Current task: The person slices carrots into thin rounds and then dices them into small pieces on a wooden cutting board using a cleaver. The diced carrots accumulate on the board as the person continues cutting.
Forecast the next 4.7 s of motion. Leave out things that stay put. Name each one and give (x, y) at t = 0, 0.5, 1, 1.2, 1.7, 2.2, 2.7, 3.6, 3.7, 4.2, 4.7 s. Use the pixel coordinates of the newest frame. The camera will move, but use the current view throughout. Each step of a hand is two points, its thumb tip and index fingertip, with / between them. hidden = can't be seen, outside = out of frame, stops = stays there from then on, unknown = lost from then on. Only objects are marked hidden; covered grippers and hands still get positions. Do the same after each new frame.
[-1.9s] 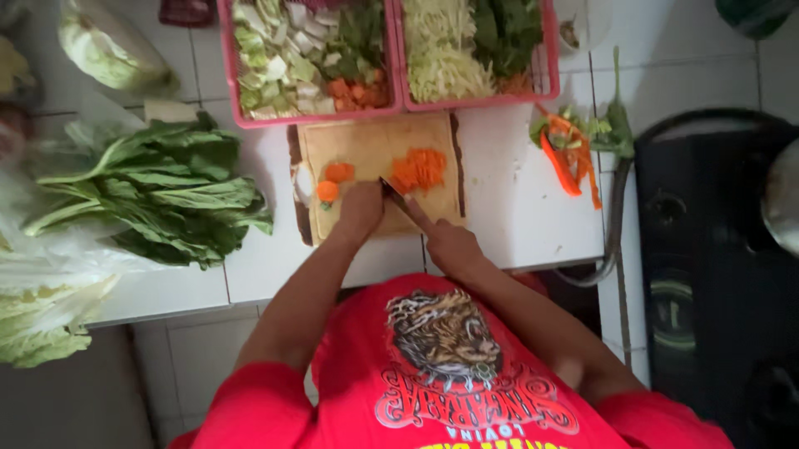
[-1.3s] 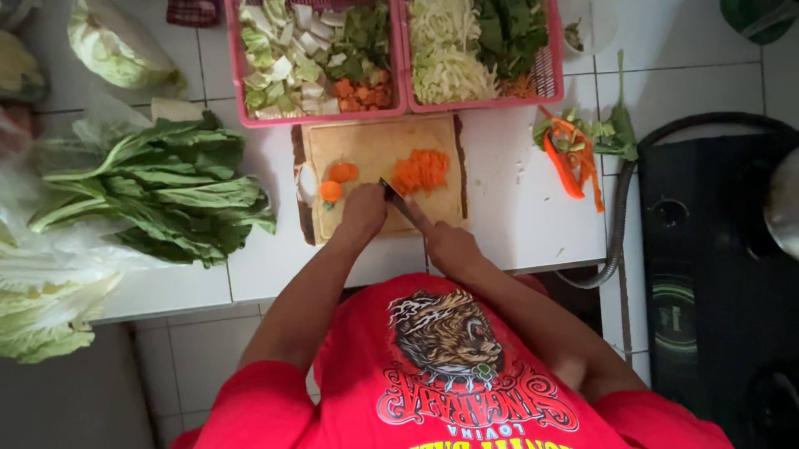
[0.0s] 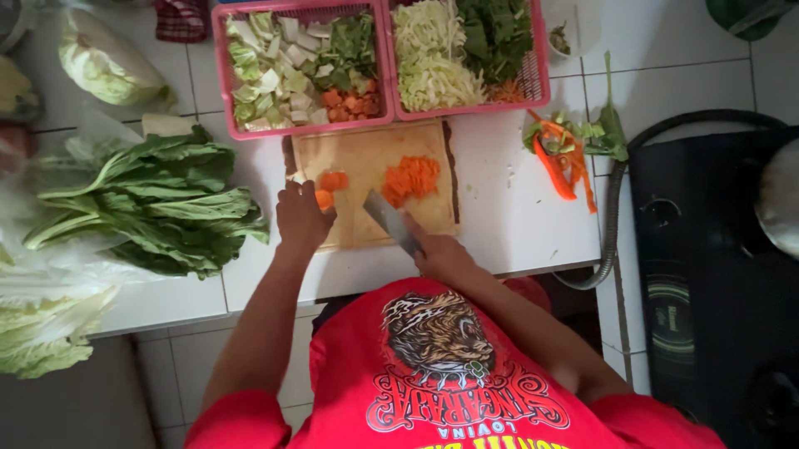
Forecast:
steel cleaver: (391, 222) (406, 202) (405, 200) (405, 200) (406, 199) (406, 201) (404, 203) stops
stack of round carrot slices: (323, 200) (325, 196) (329, 196) (329, 196) (337, 197) (375, 198) (377, 201) (385, 196) (385, 195) (386, 193) hidden
left hand: (331, 211)/(311, 190) (330, 206)/(317, 192) (333, 206)/(320, 191) (334, 204)/(322, 188) (350, 210)/(333, 194) (388, 200)/(382, 192) (380, 212)/(376, 197) (386, 196)/(383, 193) (381, 197)/(382, 191) (382, 185)/(381, 185) (376, 197)/(379, 190)
right hand: (420, 255)/(408, 210) (426, 235)/(427, 188) (426, 235)/(423, 188) (426, 235)/(424, 188) (426, 234)/(425, 186) (426, 235)/(424, 186) (425, 233)/(419, 189) (427, 238)/(406, 199) stops

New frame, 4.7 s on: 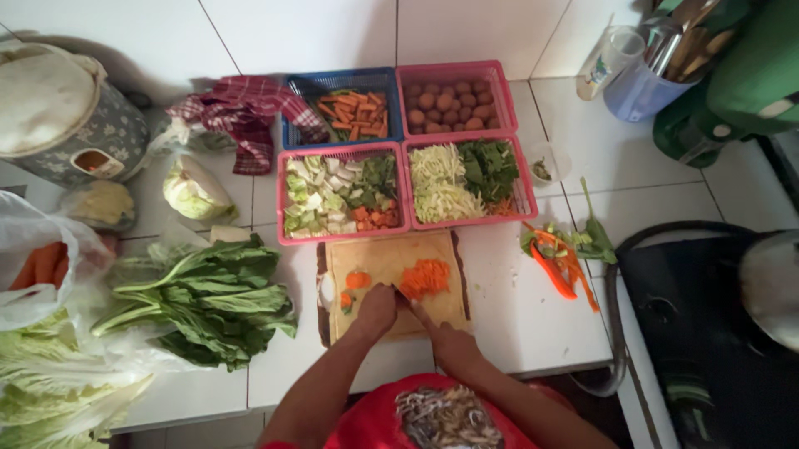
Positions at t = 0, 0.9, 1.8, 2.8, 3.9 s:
left hand: (393, 300)/(396, 294) (396, 301)/(393, 303) (392, 311)/(391, 310) (391, 309)/(389, 309) (340, 305)/(336, 304)
right hand: (440, 342)/(419, 302) (441, 340)/(423, 298) (442, 358)/(419, 312) (441, 346)/(424, 299) (442, 346)/(436, 297)

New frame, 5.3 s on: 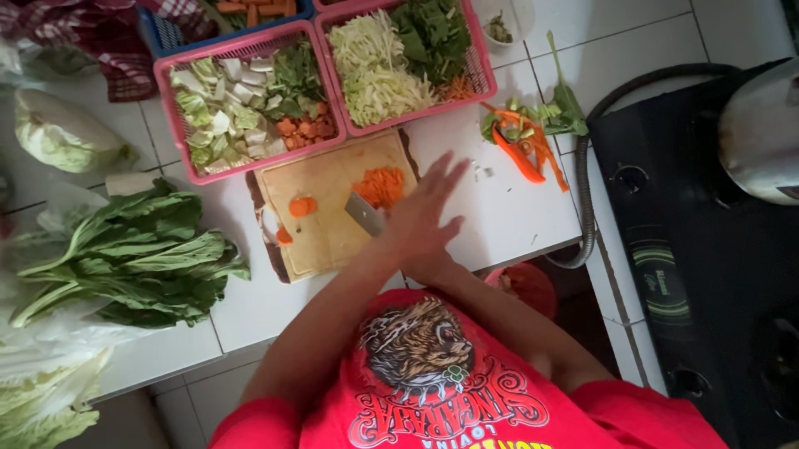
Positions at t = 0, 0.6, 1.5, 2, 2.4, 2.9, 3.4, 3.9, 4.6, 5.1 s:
overlapping carrot slices: (302, 206) (302, 206) (302, 206) (302, 206) (302, 206) (302, 206) (302, 206) (307, 206) (354, 226) (346, 235)
left hand: (448, 220)/(450, 175) (306, 239)/(292, 218) (357, 221)/(356, 220) (357, 220)/(357, 221) (354, 220)/(354, 222) (353, 220)/(354, 221) (354, 225)/(356, 227) (316, 219)/(301, 193) (369, 221)/(361, 221) (363, 220)/(362, 216)
right hand: (388, 238)/(387, 209) (398, 253)/(373, 210) (415, 253)/(388, 214) (415, 256)/(385, 218) (412, 256)/(381, 218) (414, 257)/(383, 218) (413, 262)/(379, 221) (404, 258)/(384, 215) (406, 245)/(391, 202) (404, 243)/(392, 203)

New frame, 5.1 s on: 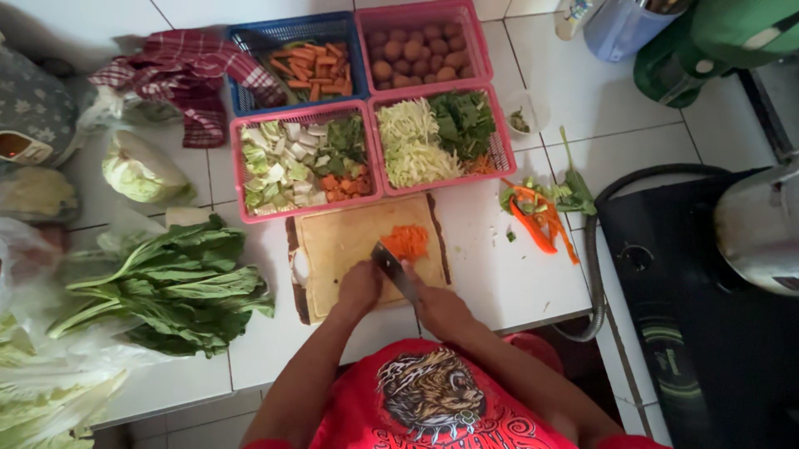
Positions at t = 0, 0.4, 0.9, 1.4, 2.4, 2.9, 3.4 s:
steel cleaver: (395, 271) (388, 287) (396, 273) stops
overlapping carrot slices: (367, 286) (360, 292) (383, 278) (383, 276) (378, 277) hidden hidden
left hand: (380, 275)/(379, 271) (356, 294)/(353, 287) (374, 282)/(375, 270) (386, 282)/(378, 262) (373, 273)/(371, 272) stops

